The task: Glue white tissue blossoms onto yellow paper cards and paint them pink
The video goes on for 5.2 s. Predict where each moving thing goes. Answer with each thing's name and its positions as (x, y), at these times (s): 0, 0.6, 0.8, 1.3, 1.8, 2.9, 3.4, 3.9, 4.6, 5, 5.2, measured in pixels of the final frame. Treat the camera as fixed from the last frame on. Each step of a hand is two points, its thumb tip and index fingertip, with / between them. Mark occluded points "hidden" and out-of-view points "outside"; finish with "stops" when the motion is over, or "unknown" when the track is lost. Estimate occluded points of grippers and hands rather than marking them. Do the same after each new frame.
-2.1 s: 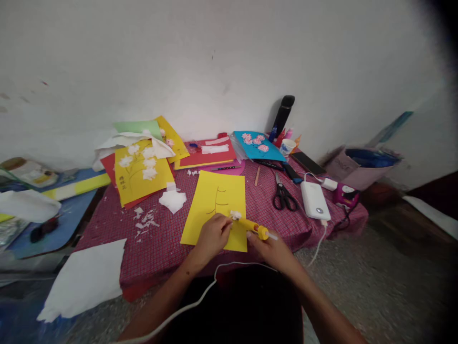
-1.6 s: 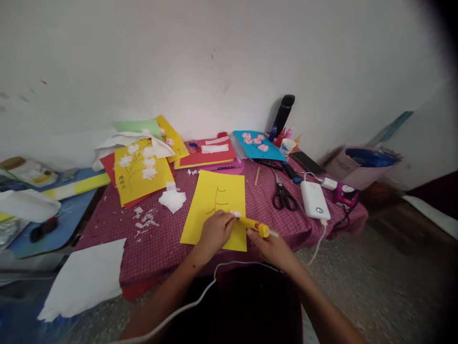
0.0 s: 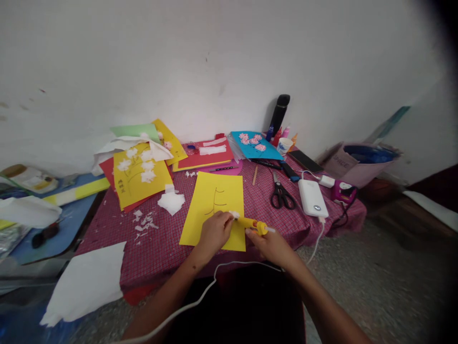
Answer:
yellow hot glue gun: (254, 226) (255, 225) (256, 225) (257, 225) (257, 225) (258, 225) (278, 224) (274, 212) stops
left hand: (231, 220)/(232, 221) (233, 220)/(232, 222) (233, 219)/(233, 222) (234, 219)/(234, 221) (235, 218)/(233, 223) (236, 218)/(234, 221) (231, 225)/(235, 213) (230, 229)/(236, 221) (237, 231)/(239, 218) (194, 216)/(197, 213) (170, 210)/(173, 208)
right hand: (247, 231)/(248, 237) (247, 230)/(253, 242) (248, 231)/(252, 242) (248, 229)/(251, 241) (249, 229)/(252, 240) (250, 231)/(252, 241) (267, 227)/(265, 244) (264, 212)/(260, 225) (261, 213)/(257, 227) stops

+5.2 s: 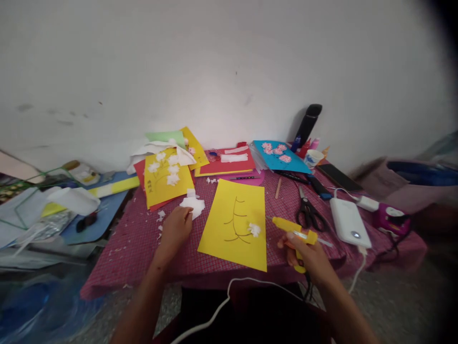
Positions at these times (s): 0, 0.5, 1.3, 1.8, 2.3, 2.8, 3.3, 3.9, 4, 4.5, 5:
yellow hot glue gun: (298, 233) (297, 233) (297, 233) (296, 233) (296, 235) (299, 242) (291, 251) (290, 254) (291, 254) (285, 245) (284, 244)
small white tissue petal: (209, 180) (209, 180) (206, 182) (205, 188) (210, 191) (233, 228) (240, 235) (239, 233) (243, 234) (249, 233) (249, 233)
left hand: (191, 214)/(193, 213) (202, 182)/(204, 183) (204, 184)/(205, 184) (203, 188)/(203, 188) (210, 191)/(207, 196) (234, 231)/(228, 227) (245, 236)/(241, 232) (240, 233)/(240, 232) (244, 235)/(243, 234) (249, 235)/(249, 234) (250, 236)/(249, 234)
right hand: (287, 233)/(280, 247) (286, 232)/(280, 246) (286, 233)/(279, 247) (285, 234)/(278, 247) (284, 235)/(278, 247) (288, 244)/(282, 258) (281, 255)/(280, 271) (279, 258)/(273, 270) (280, 256)/(276, 270) (272, 250)/(276, 265) (273, 248)/(276, 264)

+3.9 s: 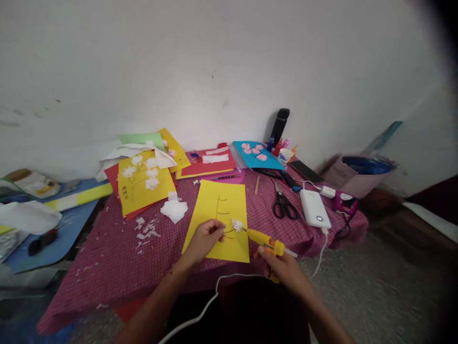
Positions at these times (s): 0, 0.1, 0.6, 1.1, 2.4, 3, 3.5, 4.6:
yellow hot glue gun: (269, 243) (270, 242) (264, 235) (263, 235) (267, 235) (258, 232) (250, 253) (242, 248)
small white tissue petal: (223, 229) (226, 230) (232, 229) (232, 229) (225, 229) (238, 239) (232, 226) (231, 224)
left hand: (224, 230)/(224, 229) (227, 231)/(227, 230) (232, 230)/(232, 230) (233, 231)/(232, 230) (226, 228)/(225, 226) (239, 241)/(237, 237) (229, 230)/(233, 228) (229, 228)/(231, 228)
right hand: (260, 248)/(256, 260) (260, 246)/(258, 259) (254, 241)/(257, 254) (254, 240)/(258, 254) (257, 241)/(255, 254) (245, 241)/(245, 238) (245, 258)/(245, 257) (241, 255)/(244, 256)

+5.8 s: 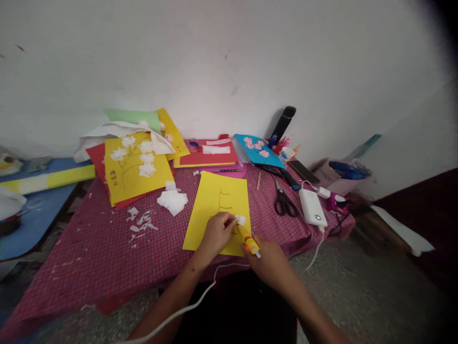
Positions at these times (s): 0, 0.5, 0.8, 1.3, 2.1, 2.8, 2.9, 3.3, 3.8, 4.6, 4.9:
yellow hot glue gun: (248, 240) (247, 242) (249, 239) (277, 240) (277, 229) (278, 229) (277, 229) (277, 230) (278, 229) (281, 227) (285, 218)
left hand: (234, 223)/(236, 223) (234, 222)/(235, 222) (234, 223)/(235, 223) (233, 224)/(237, 220) (236, 224)/(240, 221) (238, 224)/(241, 221) (237, 226)/(241, 222) (232, 226)/(233, 227) (237, 225)/(235, 228) (230, 234)/(237, 228) (229, 235)/(238, 226)
right hand: (247, 244)/(248, 248) (247, 247)/(248, 249) (246, 245)/(248, 249) (266, 246)/(270, 259) (267, 231)/(267, 246) (267, 232)/(267, 247) (267, 232)/(267, 247) (267, 232)/(266, 247) (267, 232)/(266, 247) (270, 230)/(267, 243) (275, 218)/(271, 231)

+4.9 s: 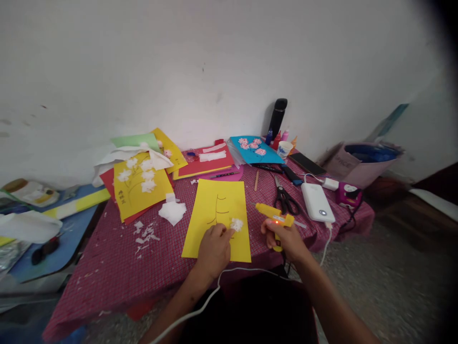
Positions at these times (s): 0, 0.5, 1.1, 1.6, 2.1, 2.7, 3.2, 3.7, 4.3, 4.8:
yellow hot glue gun: (278, 218) (277, 218) (280, 218) (278, 216) (276, 215) (274, 215) (272, 217) (266, 236) (268, 244) (271, 248)
small white tissue petal: (194, 181) (194, 181) (194, 181) (194, 181) (194, 181) (190, 178) (211, 228) (242, 255) (250, 255) (248, 255)
left hand: (225, 241)/(235, 231) (224, 243)/(233, 234) (194, 241)/(197, 242) (189, 185)/(192, 180) (189, 186)/(190, 181) (189, 178)/(190, 182) (212, 228)/(214, 228) (244, 253)/(244, 252) (258, 263)/(254, 251) (254, 258)/(251, 255)
right hand: (266, 219)/(265, 233) (265, 221)/(264, 234) (269, 220)/(265, 232) (268, 218)/(265, 232) (266, 218)/(263, 231) (265, 219)/(262, 229) (261, 223)/(260, 227) (247, 247)/(250, 243) (252, 251)/(254, 246) (252, 256)/(254, 252)

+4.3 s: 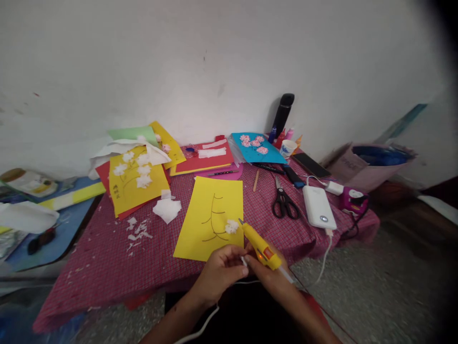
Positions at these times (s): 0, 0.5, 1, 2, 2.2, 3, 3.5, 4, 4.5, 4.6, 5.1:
yellow hot glue gun: (263, 249) (266, 254) (265, 257) (265, 257) (265, 255) (265, 243) (258, 238) stops
small white tissue petal: (243, 261) (241, 260) (241, 261) (242, 262) (242, 261) (231, 242) stops
left hand: (250, 271)/(247, 257) (246, 265)/(244, 261) (247, 265)/(243, 265) (245, 264)/(245, 267) (242, 263)/(245, 265) (227, 244)/(230, 243) stops
right hand: (246, 256)/(248, 250) (245, 262)/(247, 257) (245, 262)/(247, 259) (245, 261)/(247, 259) (245, 259)/(248, 259) (256, 245)/(261, 263) (248, 241)/(255, 261) (248, 241)/(249, 251) (248, 243)/(245, 246) stops

